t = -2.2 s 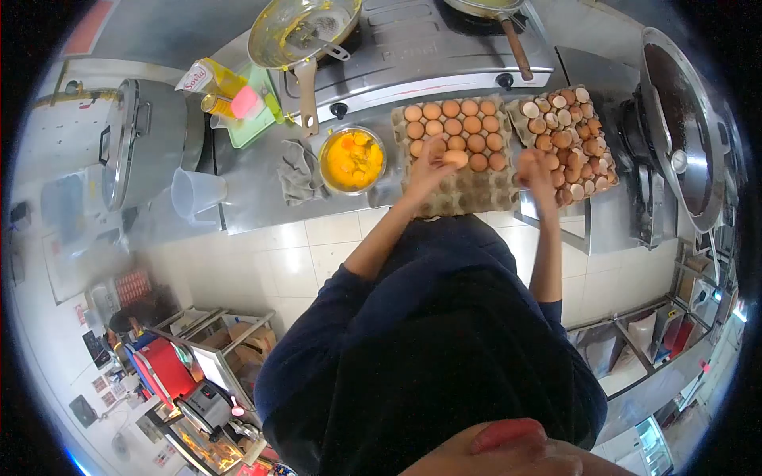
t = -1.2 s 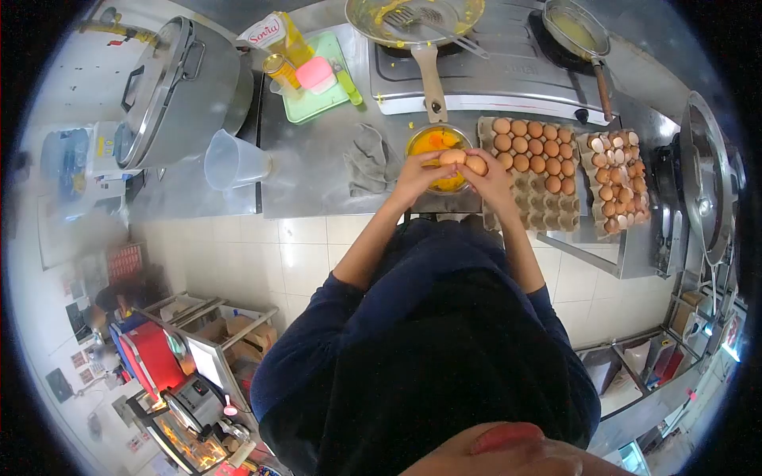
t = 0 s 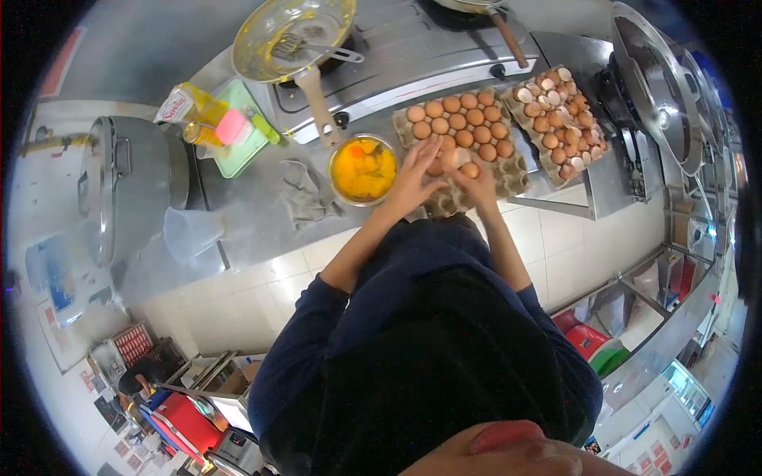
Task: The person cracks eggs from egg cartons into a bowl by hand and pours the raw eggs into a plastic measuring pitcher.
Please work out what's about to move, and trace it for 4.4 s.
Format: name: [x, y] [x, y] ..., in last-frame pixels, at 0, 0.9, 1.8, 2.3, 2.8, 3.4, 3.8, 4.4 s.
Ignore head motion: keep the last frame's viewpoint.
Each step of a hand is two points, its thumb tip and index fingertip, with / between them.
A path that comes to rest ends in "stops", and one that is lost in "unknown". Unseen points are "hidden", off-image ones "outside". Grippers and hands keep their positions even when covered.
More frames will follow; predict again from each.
brown egg: [469, 170] [540, 154] [414, 172] [369, 184] [351, 173] [373, 161] [546, 120] hidden
brown egg: [433, 167] hidden hidden hidden [337, 186] [346, 178] [391, 169] [402, 169]
left hand: [447, 184]/[445, 147] [442, 179]/[441, 157] [396, 165]/[404, 166] [361, 190]/[363, 176] [353, 185]/[342, 171] [365, 176]/[352, 155] [417, 172]/[411, 155] [403, 169]/[403, 158]
right hand: [449, 168]/[454, 158] [546, 138]/[536, 137] [415, 188]/[411, 160] [376, 177]/[374, 176] [361, 183]/[363, 163] [383, 169]/[385, 154] [538, 117]/[555, 110] [493, 158]/[481, 146]

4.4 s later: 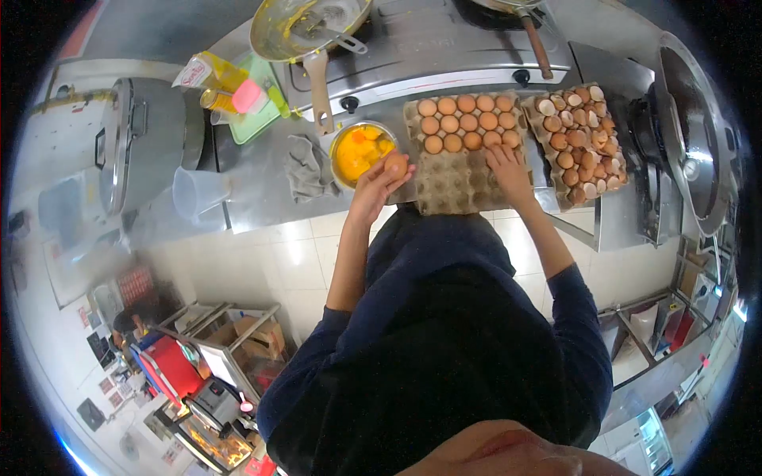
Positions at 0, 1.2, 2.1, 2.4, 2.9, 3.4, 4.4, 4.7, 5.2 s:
brown egg: [395, 165] [351, 170] [350, 165] [349, 162] [483, 164] hidden hidden hidden hidden
brown egg: hidden [381, 168] [377, 172] [383, 172] [492, 180] hidden hidden [420, 169] [381, 167]
brown egg: [512, 159] [512, 159] [512, 159] [512, 159] [512, 159] [495, 159] [452, 161] [396, 158] [364, 159]
left hand: [394, 166]/[400, 154] [334, 165]/[351, 162] [350, 177]/[342, 153] [342, 174]/[336, 155] [441, 189]/[439, 154] [516, 169]/[521, 156] [434, 150]/[447, 158] [371, 156]/[385, 156] [348, 180]/[344, 158]
right hand: [497, 168]/[487, 153] [362, 175]/[364, 156] [359, 174]/[362, 156] [359, 174]/[362, 153] [470, 173]/[487, 160] [604, 164]/[619, 166] [449, 177]/[459, 151] [396, 175]/[403, 156] [355, 174]/[364, 160]

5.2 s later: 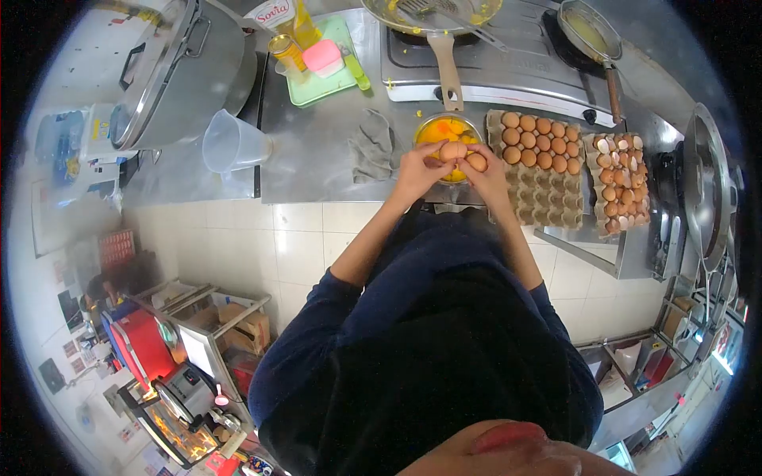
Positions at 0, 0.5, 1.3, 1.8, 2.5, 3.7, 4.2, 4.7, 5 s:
brown egg: [476, 162] [474, 161] [588, 211] [584, 203] [576, 189] [470, 158] [458, 153] stops
brown egg: [452, 151] [451, 152] [575, 196] hidden hidden hidden hidden hidden hidden
brown egg: [512, 155] [512, 155] [512, 155] [512, 154] [522, 167] [439, 156] [439, 159] stops
left hand: [453, 165]/[448, 143] [444, 164]/[447, 138] [524, 184]/[533, 157] [515, 165]/[524, 142] [525, 165]/[524, 164] [466, 168]/[465, 156] [458, 166]/[447, 148] [454, 167]/[444, 149] [451, 166]/[446, 142]
right hand: [458, 161]/[464, 150] [460, 159]/[468, 144] [573, 199]/[585, 195] [620, 195]/[632, 185] [571, 194]/[582, 169] [476, 167]/[474, 159] [459, 164]/[466, 148] stops

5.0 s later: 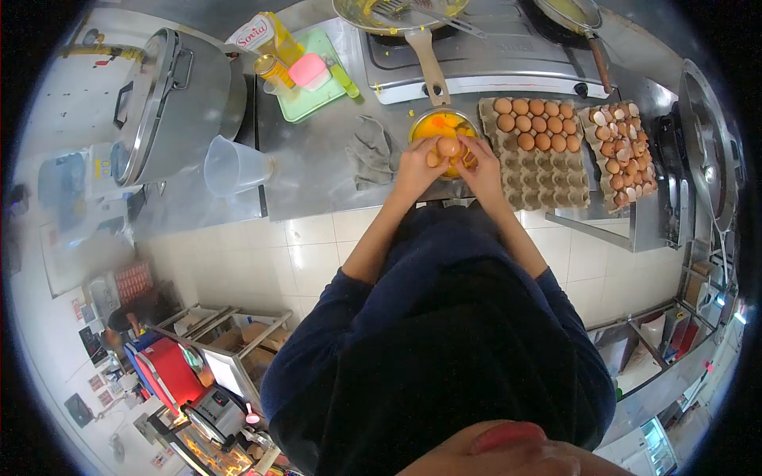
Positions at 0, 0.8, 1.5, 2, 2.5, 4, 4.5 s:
brown egg: [449, 146] [625, 183] [646, 187] hidden hidden hidden hidden
brown egg: [433, 158] [488, 160] [497, 140] [511, 141] stops
steel bowl: [443, 143] [443, 143] [443, 143] [443, 143] [445, 145] [584, 176] [620, 182]
clear plastic measuring pitcher: [237, 168] [237, 168] [237, 168] [237, 168] [237, 168] [480, 164] [539, 146]
left hand: [448, 161]/[440, 137] [502, 164]/[505, 149] [520, 149]/[515, 129] [420, 162]/[408, 153] [232, 219]/[229, 228] [526, 189]/[509, 201] [578, 202]/[569, 203]
right hand: [459, 162]/[460, 136] [627, 185]/[627, 183] [641, 184]/[653, 183] [648, 186]/[656, 197] [472, 169]/[475, 155] [599, 204]/[595, 186] [633, 206]/[627, 193]

